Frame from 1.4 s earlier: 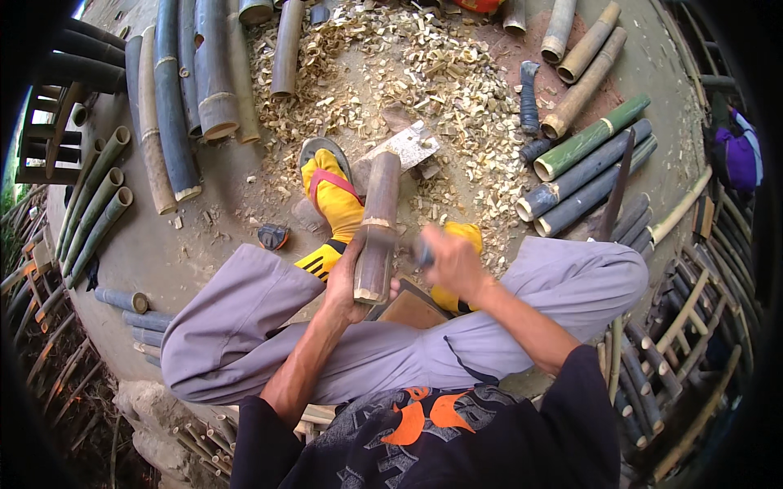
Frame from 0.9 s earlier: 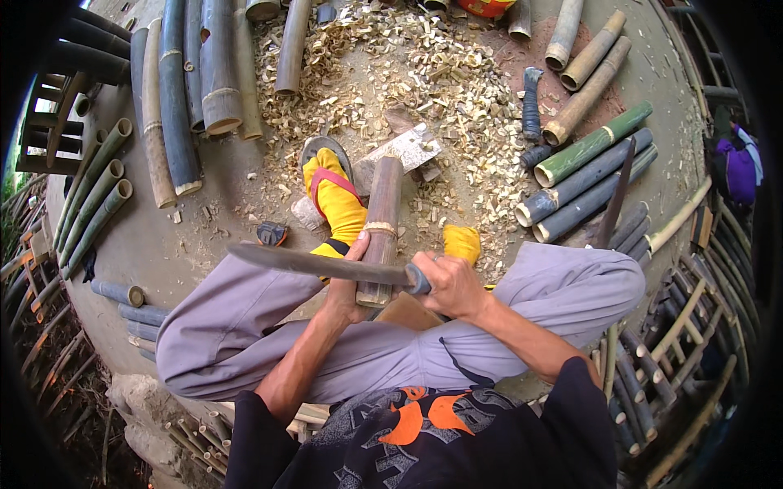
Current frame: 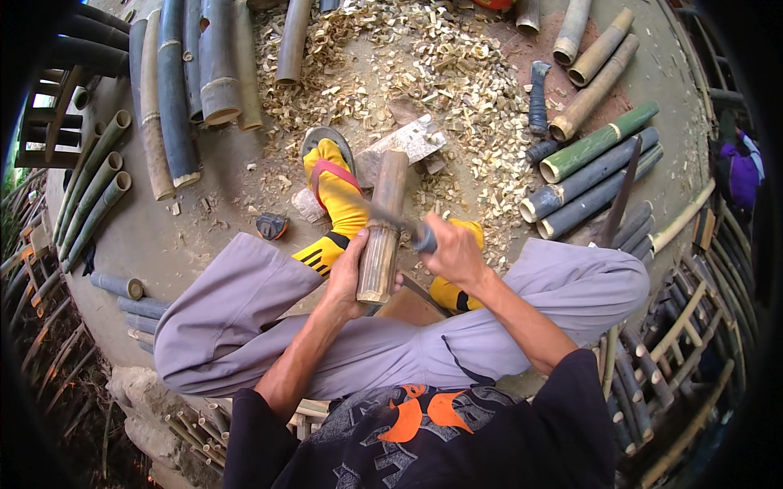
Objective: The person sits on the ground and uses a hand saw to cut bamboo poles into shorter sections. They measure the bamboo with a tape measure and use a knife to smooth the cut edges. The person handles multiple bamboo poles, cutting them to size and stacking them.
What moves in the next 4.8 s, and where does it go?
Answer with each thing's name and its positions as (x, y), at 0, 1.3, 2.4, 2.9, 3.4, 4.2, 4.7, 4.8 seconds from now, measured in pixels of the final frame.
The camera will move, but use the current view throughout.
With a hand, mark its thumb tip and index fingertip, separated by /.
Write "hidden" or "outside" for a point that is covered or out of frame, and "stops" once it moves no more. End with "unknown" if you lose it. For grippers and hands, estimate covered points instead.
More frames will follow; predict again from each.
machete with gray handle: (389, 219) (338, 259) (350, 247) (522, 110) (482, 128) (453, 101) (411, 119) (445, 86)
short bamboo section with a middle node: (383, 226) (372, 222) (366, 229) (405, 29) (450, 18) stops
short smooth brown bamboo tube: (294, 35) (294, 35) (294, 35) (294, 35) (282, 26) (355, 121) (350, 130) (345, 133)
left hand: (359, 227)/(388, 243) (345, 222)/(379, 235) (344, 229)/(377, 241) (375, 86)/(347, 57) (279, 48)/(254, 47) (315, 85)/(302, 79) (313, 105)/(300, 93) (312, 105)/(300, 95)
right hand: (423, 247)/(430, 233) (419, 263)/(420, 250) (417, 263)/(417, 247) (473, 185)/(484, 177) (459, 211)/(470, 202) (473, 176)/(482, 159) (424, 187)/(437, 171) (437, 184)/(455, 162)

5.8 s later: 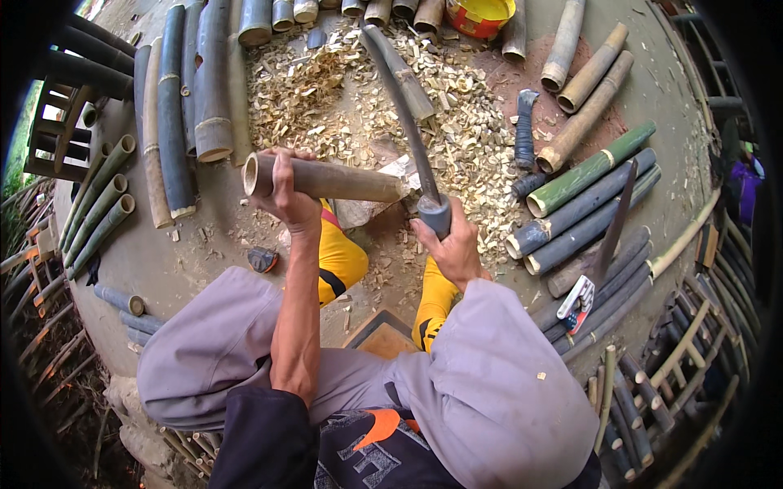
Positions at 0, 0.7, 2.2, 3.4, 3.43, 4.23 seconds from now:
machete with gray handle: (414, 141) (400, 165) (401, 160) (431, 135) (407, 177) (452, 126)
left hand: (279, 156)/(267, 146) (303, 173)/(286, 152) (284, 157)/(271, 147) (276, 158)/(263, 152) (280, 156)/(266, 149) (281, 171)/(272, 151)
right hand: (413, 224)/(433, 203) (408, 227)/(424, 218) (415, 216)/(429, 203) (407, 222)/(427, 202) (405, 221)/(425, 203) (422, 219)/(439, 201)

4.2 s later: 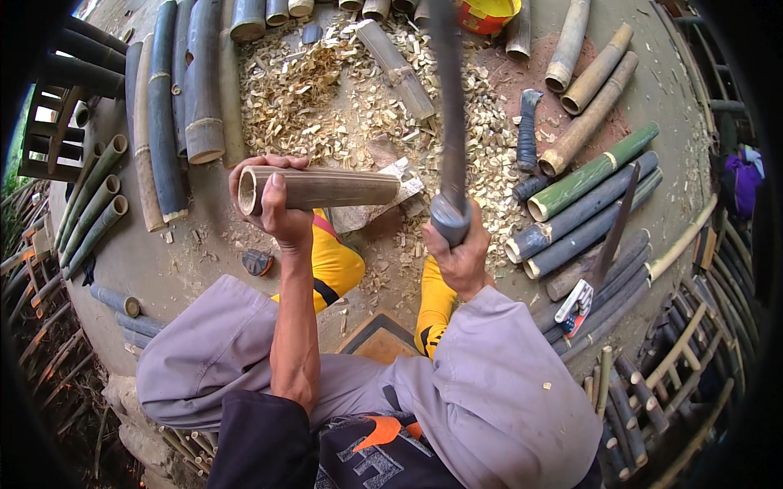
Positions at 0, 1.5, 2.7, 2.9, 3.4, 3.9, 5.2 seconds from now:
machete with gray handle: (453, 128) (389, 161) (467, 129) (389, 162) (389, 159) (397, 160) (401, 186)
short smooth brown bamboo tube: (322, 188) (321, 186) (319, 198) (316, 189) (326, 198) (327, 199) (322, 210)
left hand: (272, 179)/(263, 156) (264, 166)/(254, 158) (272, 210)/(265, 172) (266, 189)/(267, 159) (276, 189)/(266, 173) (285, 197)/(266, 169) (265, 217)/(249, 194)
right hand: (420, 226)/(437, 206) (396, 219)/(414, 210) (415, 232)/(427, 214) (404, 221)/(416, 219) (403, 222)/(419, 212) (412, 216)/(425, 210) (404, 223)/(419, 210)

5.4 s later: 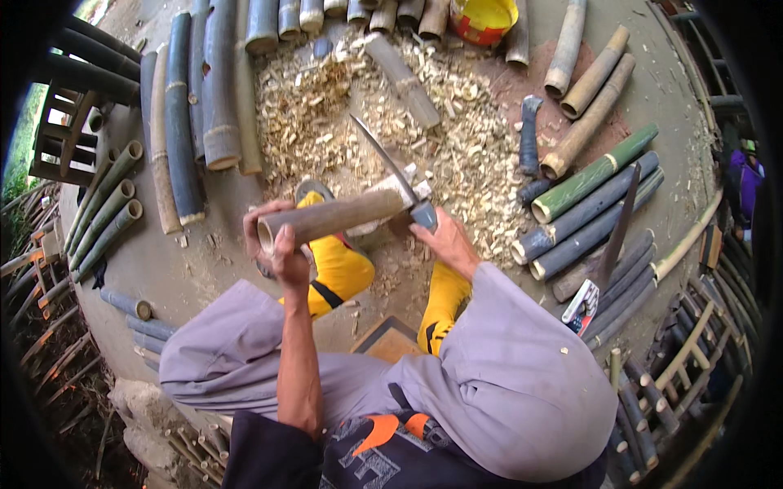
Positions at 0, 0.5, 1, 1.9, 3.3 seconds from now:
machete with gray handle: (394, 172) (395, 166) (429, 168) (436, 131) (430, 137)
short smooth brown bamboo tube: (333, 216) (324, 258) (290, 219) (338, 194) (326, 201)
left hand: (285, 229)/(275, 207) (376, 277)/(398, 241) (297, 208)/(282, 168) (311, 182)/(291, 162) (274, 189)/(263, 181)
right hand: (415, 228)/(431, 220) (407, 227)/(420, 216) (439, 240)/(452, 222) (423, 220)/(440, 201) (422, 228)/(443, 206)

